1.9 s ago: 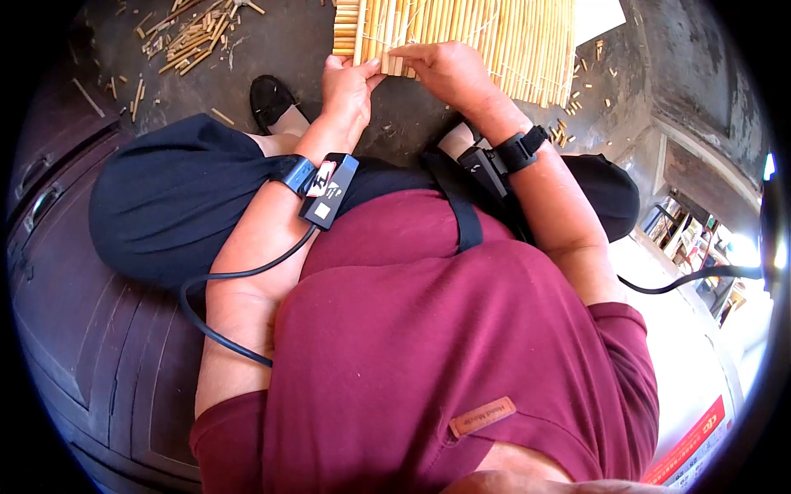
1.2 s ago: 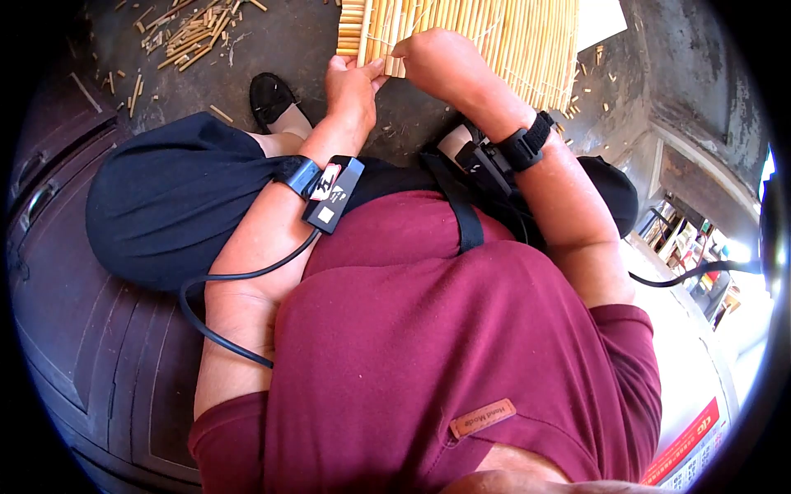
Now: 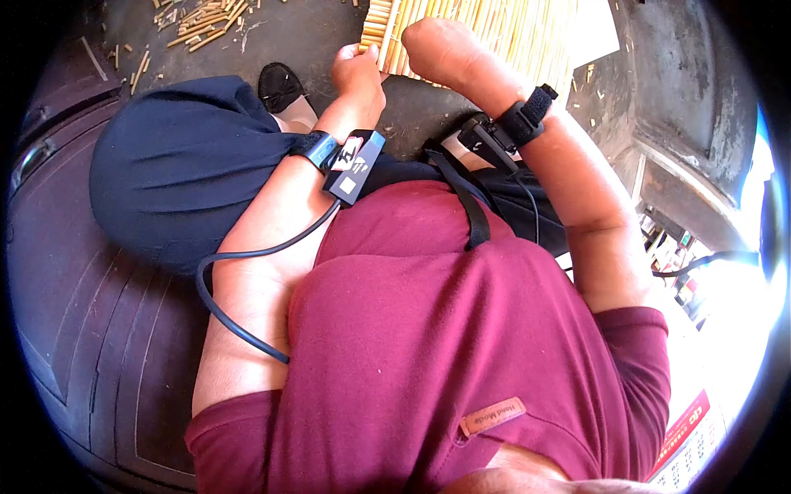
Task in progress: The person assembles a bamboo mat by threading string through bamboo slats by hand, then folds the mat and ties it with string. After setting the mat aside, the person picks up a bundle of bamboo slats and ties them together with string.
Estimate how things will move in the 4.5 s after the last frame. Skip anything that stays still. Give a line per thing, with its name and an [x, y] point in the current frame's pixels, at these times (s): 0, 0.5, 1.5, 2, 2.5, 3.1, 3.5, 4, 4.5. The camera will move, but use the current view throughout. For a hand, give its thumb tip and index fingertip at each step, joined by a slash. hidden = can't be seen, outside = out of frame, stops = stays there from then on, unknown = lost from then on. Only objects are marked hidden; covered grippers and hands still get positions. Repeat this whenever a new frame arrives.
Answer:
bamboo slat mat: [494, 27] [497, 25] [503, 22] [595, 18] [676, 127] [634, 115] [675, 140] [735, 261] hidden
needle with white string: hidden hidden hidden hidden [586, 203] [552, 193] [603, 254] [666, 372] hidden
left hand: [373, 40]/[372, 39] [378, 44]/[377, 42] [392, 54]/[397, 58] [502, 12]/outside [624, 153]/[672, 160] [586, 159]/[629, 167] [627, 174]/[675, 188] [712, 279]/[735, 286] unknown
right hand: [419, 48]/[419, 47] [422, 57]/[424, 56] [417, 41]/[421, 39] outside [624, 177]/[611, 180] [591, 170]/[580, 156] [628, 188]/[622, 169] [682, 294]/[688, 276] unknown

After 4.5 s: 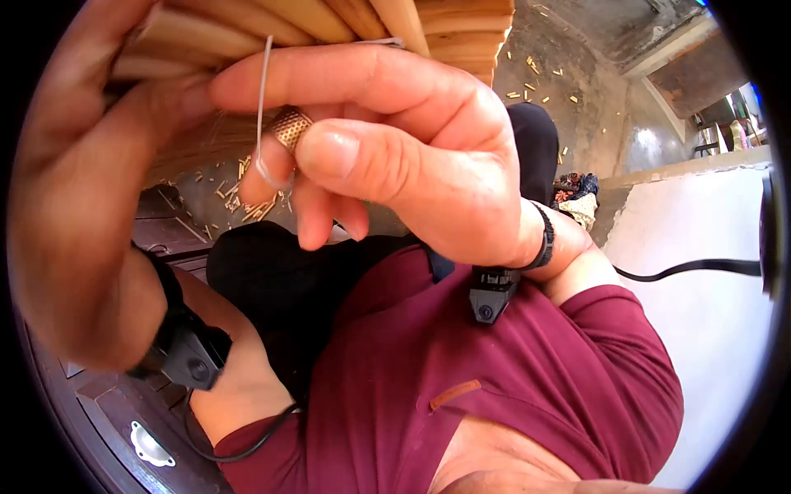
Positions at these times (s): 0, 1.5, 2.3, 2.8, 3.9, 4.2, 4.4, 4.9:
bamboo slat mat: [309, 27] [485, 144] [473, 117] [478, 107] [476, 100] [476, 100] [477, 98] [463, 85]
needle with white string: [262, 117] [506, 132] [550, 85] [529, 82] [525, 75] [530, 79] [532, 67] [514, 58]
left hand: [223, 84]/outside [531, 76]/[521, 67] [504, 51]/[506, 31] [513, 50]/[508, 28] [524, 33]/[506, 26] [522, 33]/[507, 30] [523, 30]/[504, 27] [504, 15]/[485, 14]
right hand: [305, 140]/[253, 113] [540, 91]/[530, 94] [556, 107]/[553, 98] [532, 99]/[539, 70] [528, 92]/[534, 66] [532, 94]/[536, 69] [535, 83]/[532, 66] [518, 71]/[516, 53]

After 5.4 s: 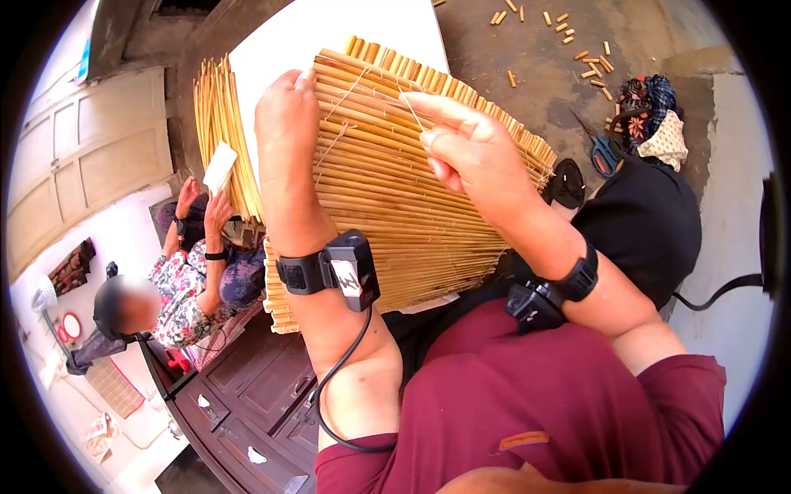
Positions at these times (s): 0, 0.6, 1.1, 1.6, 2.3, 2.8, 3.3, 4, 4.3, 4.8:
bamboo slat mat: [389, 204] [375, 190] [378, 191] [384, 253] [389, 259] [397, 279] [450, 400] [604, 407] [607, 397] outside
needle with white string: [412, 111] [422, 110] [406, 122] [389, 176] [394, 182] [401, 197] [470, 359] [617, 371] [622, 375] [677, 474]
left hand: [309, 77]/[310, 81] [300, 80]/[305, 90] [297, 81]/[299, 87] [292, 132]/[291, 125] [299, 134]/[301, 130] [311, 150]/[311, 146] [406, 359]/[387, 353] [576, 419]/[585, 419] [575, 408]/[588, 410] unknown
right hand: [427, 134]/[405, 99] [436, 125]/[416, 101] [420, 146]/[399, 112] [410, 187]/[370, 141] [419, 195]/[374, 149] [436, 217]/[398, 175] [520, 371]/[478, 328] [624, 380]/[609, 367] [624, 386]/[608, 372] unknown

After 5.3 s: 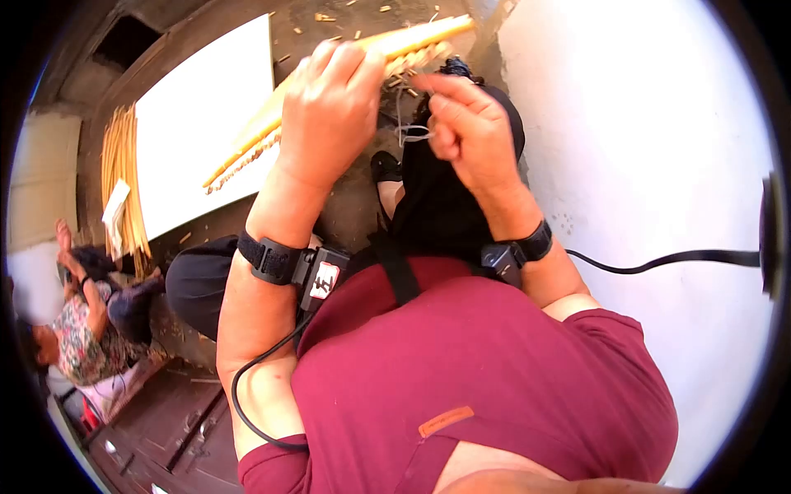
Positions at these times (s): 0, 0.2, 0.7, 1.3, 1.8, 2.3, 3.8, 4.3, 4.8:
bamboo slat mat: [297, 80] [343, 65] [336, 74] [343, 79] [348, 86] [340, 97] [340, 91] [333, 91] [342, 90]
needle with white string: [405, 123] [413, 109] [399, 144] [397, 158] [399, 160] hidden [377, 143] hidden hidden
left hand: [372, 70]/[379, 53] [368, 95]/[376, 74] [359, 113]/[367, 84] [359, 120]/[371, 94] [364, 127]/[375, 104] [361, 134]/[369, 113] [372, 121]/[349, 114] [360, 134]/[352, 114] [364, 132]/[353, 107]
right hand: [435, 95]/[416, 81] [422, 114]/[406, 101] [415, 132]/[406, 122] [406, 136]/[399, 131] [402, 133]/[394, 128] [396, 136]/[390, 134] [384, 123]/[375, 119] [386, 130]/[380, 130] [386, 129]/[378, 127]

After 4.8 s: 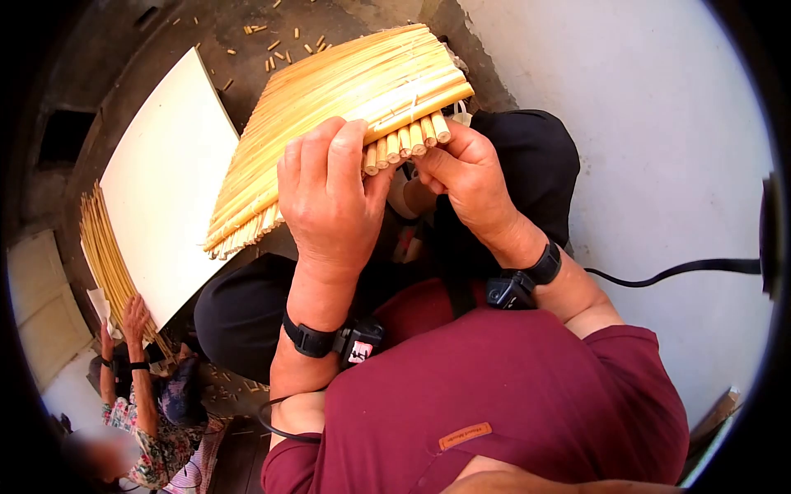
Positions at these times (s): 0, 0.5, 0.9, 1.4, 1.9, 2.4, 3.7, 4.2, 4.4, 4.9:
bamboo slat mat: [331, 99] [316, 107] [299, 20] [290, 17] [274, 5] [231, 0] outside outside outside [317, 209]
needle with white string: hidden hidden [360, 46] [353, 6] [370, 40] outside outside outside outside [419, 250]
left hand: [382, 148]/[359, 120] [371, 152]/[364, 122] [293, 22]/outside outside outside unknown
right hand: [415, 138]/[401, 137] [412, 139]/[401, 136] [396, 21]/[352, 25] outside [386, 62]/[391, 91] outside outside outside outside [429, 243]/[407, 226]

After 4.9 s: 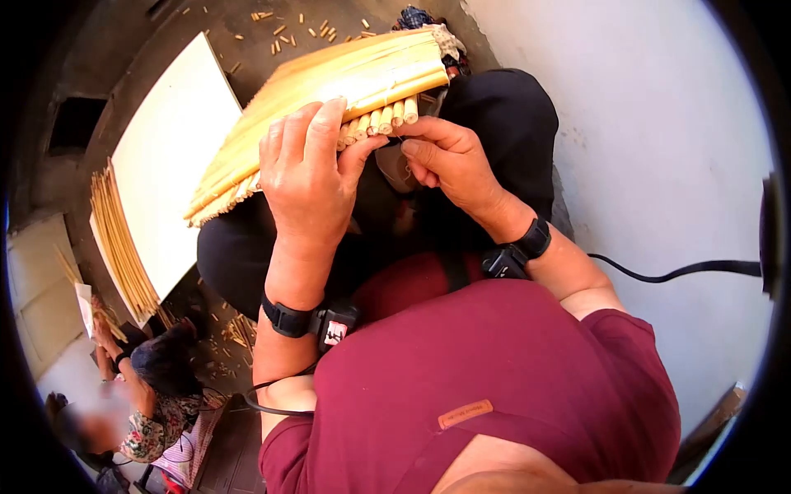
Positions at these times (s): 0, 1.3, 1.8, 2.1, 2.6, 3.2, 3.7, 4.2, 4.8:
bamboo slat mat: [315, 93] [306, 116] [306, 101] [306, 106] [305, 108] [303, 82] [314, 60] [306, 60] [307, 77]
needle with white string: [395, 146] [383, 199] [369, 183] [377, 176] [377, 187] [371, 139] [379, 113] [368, 145] [382, 159]
left hand: [375, 127]/[340, 92] [345, 165]/[331, 140] [339, 151]/[324, 131] [334, 157]/[326, 129] [337, 160]/[331, 132] [356, 119]/[333, 91] [356, 95]/[333, 71] [351, 103]/[331, 76] [363, 125]/[334, 95]
right hand: [403, 139]/[385, 127] [385, 167]/[372, 165] [377, 150]/[362, 146] [378, 154]/[368, 155] [380, 164]/[372, 167] [381, 129]/[365, 118] [392, 113]/[366, 97] [379, 115]/[358, 115] [388, 147]/[381, 153]

